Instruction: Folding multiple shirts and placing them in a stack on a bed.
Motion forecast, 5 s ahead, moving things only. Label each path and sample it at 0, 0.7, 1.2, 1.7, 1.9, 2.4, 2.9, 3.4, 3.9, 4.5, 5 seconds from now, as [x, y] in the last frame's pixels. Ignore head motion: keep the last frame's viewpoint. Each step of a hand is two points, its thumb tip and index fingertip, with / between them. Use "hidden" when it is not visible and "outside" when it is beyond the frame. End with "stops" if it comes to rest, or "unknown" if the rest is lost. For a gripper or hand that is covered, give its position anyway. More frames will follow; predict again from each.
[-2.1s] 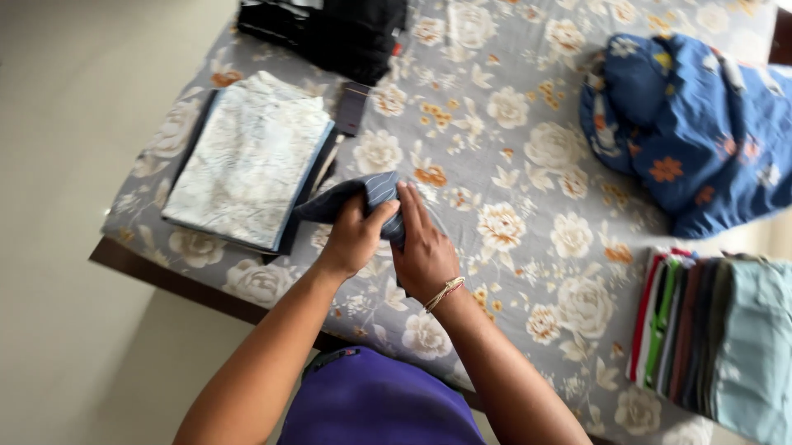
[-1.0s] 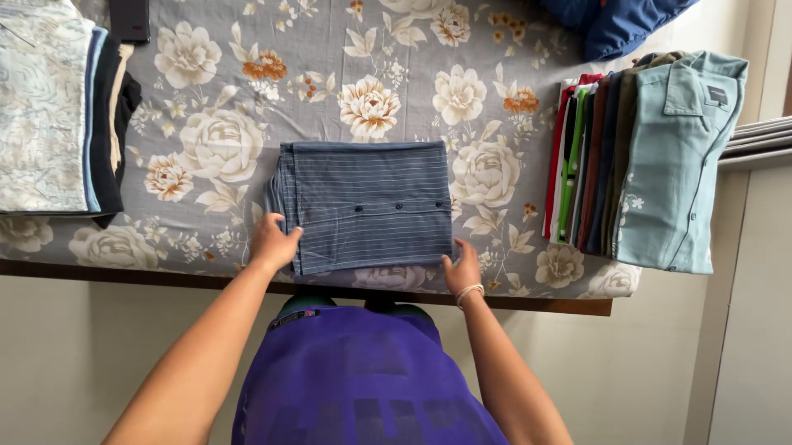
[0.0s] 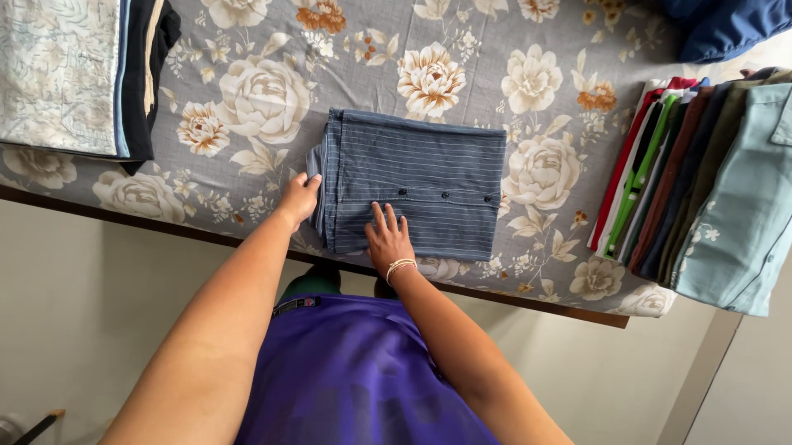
blue pinstriped button-up shirt: [412, 185] [414, 189] [412, 191] [434, 193] [434, 189] [394, 169] [387, 167] [403, 165] [396, 168] [402, 169] [395, 163]
left hand: [319, 175]/[313, 178] [368, 194]/[368, 192] [351, 188]/[323, 170] [343, 166]/[321, 163] [323, 146]/[310, 153] [248, 139]/[218, 110] [420, 206]/[425, 184] [467, 198]/[480, 170] [445, 209]/[455, 187] [350, 201]/[346, 171] [303, 187]/[301, 192]
right hand: [370, 247]/[369, 227] [383, 237]/[391, 225] [459, 205]/[453, 206] [555, 207]/[543, 198] [566, 206]/[553, 194] [558, 237]/[557, 241] [496, 212]/[510, 187] [630, 166]/[635, 170] [544, 166]/[546, 170] [501, 221]/[514, 202] [518, 218]/[522, 209]

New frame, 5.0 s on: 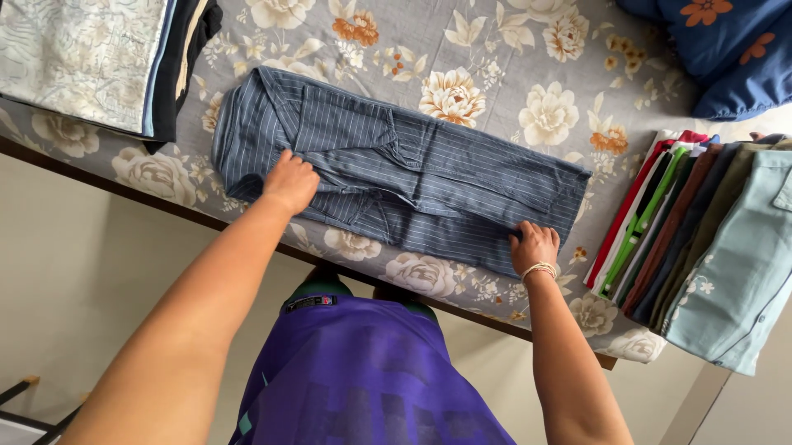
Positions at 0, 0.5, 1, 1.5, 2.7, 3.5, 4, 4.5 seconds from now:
blue pinstriped button-up shirt: [398, 171] [391, 171] [402, 161] [404, 159] [421, 153] [410, 150] stops
left hand: [307, 183]/[304, 188] [278, 187]/[259, 163] [282, 141]/[256, 109] [288, 79]/[295, 68] [285, 214]/[287, 215] [301, 239]/[302, 228] [282, 248]/[284, 256] [294, 245]/[296, 243]
right hand: [513, 238]/[517, 229] [518, 243]/[542, 230] [524, 206]/[553, 192] [567, 166]/[581, 172] [522, 274]/[523, 264] [470, 259]/[462, 255] [418, 242]/[416, 247] [512, 278]/[504, 274]

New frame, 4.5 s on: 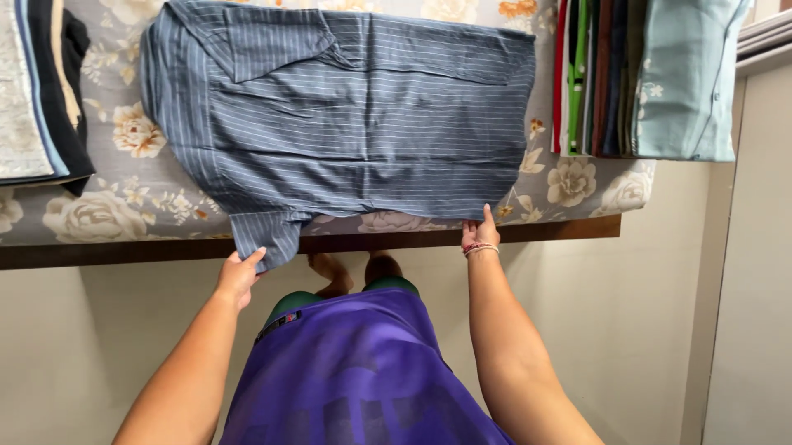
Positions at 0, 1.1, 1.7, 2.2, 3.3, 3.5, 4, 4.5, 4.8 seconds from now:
blue pinstriped button-up shirt: [343, 117] [344, 119] [338, 85] [334, 92] [324, 100] [334, 93] [342, 101] [341, 98] [340, 92]
left hand: [263, 248]/[264, 247] [235, 233]/[245, 233] [207, 67]/[225, 82] [212, 155]/[181, 135] [212, 161]/[204, 161] [215, 158]/[196, 153] [216, 159]/[189, 151] [217, 157]/[189, 151] [216, 153]/[181, 147]
right hand: [488, 204]/[480, 205] [506, 191]/[508, 185] [509, 109]/[509, 111] [501, 144]/[510, 147] [509, 139]/[516, 137] [495, 125]/[514, 110] [492, 127]/[502, 126] [391, 117]/[394, 110] [387, 108]/[391, 102]

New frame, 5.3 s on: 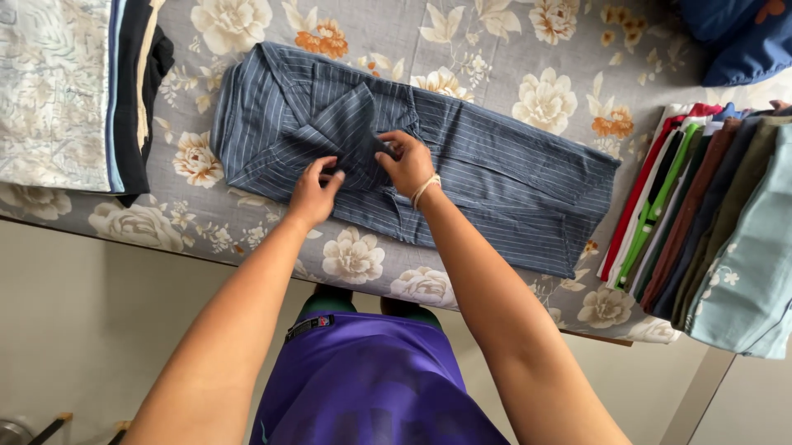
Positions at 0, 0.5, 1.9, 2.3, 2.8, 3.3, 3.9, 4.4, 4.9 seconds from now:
blue pinstriped button-up shirt: [415, 161] [416, 161] [418, 158] [422, 161] [424, 158] [393, 152] [366, 146] [338, 134] [350, 144]
left hand: [343, 175]/[335, 159] [282, 145]/[295, 152] [451, 230]/[453, 216] [552, 234]/[539, 212] [531, 182]/[541, 171] [479, 174]/[495, 164] [395, 159]/[404, 144] [250, 130]/[251, 109] [285, 97]/[269, 109]
right hand: [377, 159]/[383, 139] [366, 213]/[367, 190] [559, 251]/[564, 249] [567, 249]/[578, 231] [498, 232]/[518, 195] [540, 185]/[539, 184] [416, 139]/[436, 98] [293, 123]/[307, 94] [420, 196]/[442, 188]

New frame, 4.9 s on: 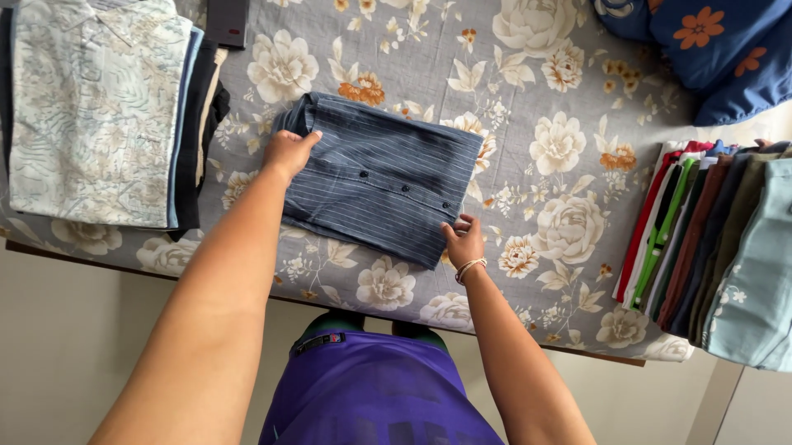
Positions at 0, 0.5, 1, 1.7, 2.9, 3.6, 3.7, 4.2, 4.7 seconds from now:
blue pinstriped button-up shirt: [377, 177] [384, 174] [379, 177] [382, 182] [376, 171] [382, 172] [376, 172] [404, 190] [436, 199]
left hand: [319, 135]/[302, 145] [315, 110]/[311, 108] [312, 187]/[280, 173] [333, 126]/[335, 104] [343, 120]/[349, 107] [356, 125]/[334, 85] [375, 156]/[362, 135] [392, 166]/[394, 170] [462, 162]/[468, 164]
right hand: [442, 225]/[461, 216] [442, 236]/[454, 223] [433, 247]/[444, 236] [440, 242]/[454, 244] [472, 157]/[476, 163] [448, 207]/[453, 203] [446, 208]/[450, 201] [407, 269]/[403, 251] [503, 336]/[530, 329]

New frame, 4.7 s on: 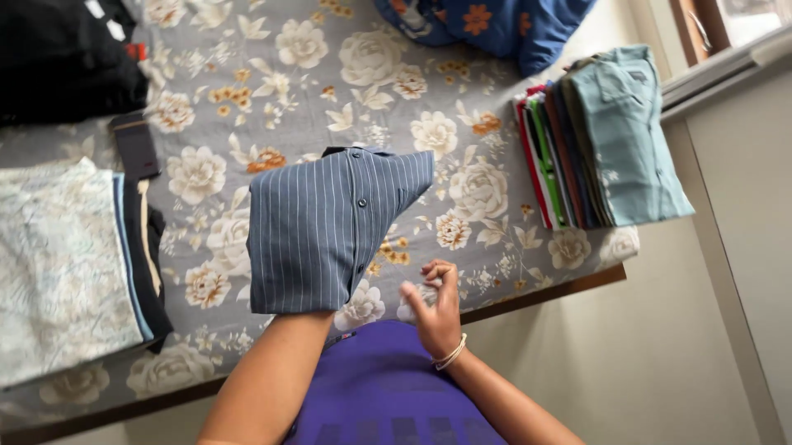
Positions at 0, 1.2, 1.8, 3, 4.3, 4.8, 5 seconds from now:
blue pinstriped button-up shirt: [324, 222] [770, 108] [682, 149] [661, 148] [644, 151] hidden hidden
left hand: [322, 185]/[340, 188] [608, 164]/[624, 169] [577, 216]/[573, 217] [568, 249]/[556, 257] [418, 238]/[405, 234] [175, 319]/[174, 319] [118, 343]/[120, 341]
right hand: [398, 293]/[421, 280] outside [676, 212]/[671, 209] [667, 217]/[691, 218] [452, 241]/[452, 197] [295, 292]/[277, 250] [243, 309]/[223, 267]

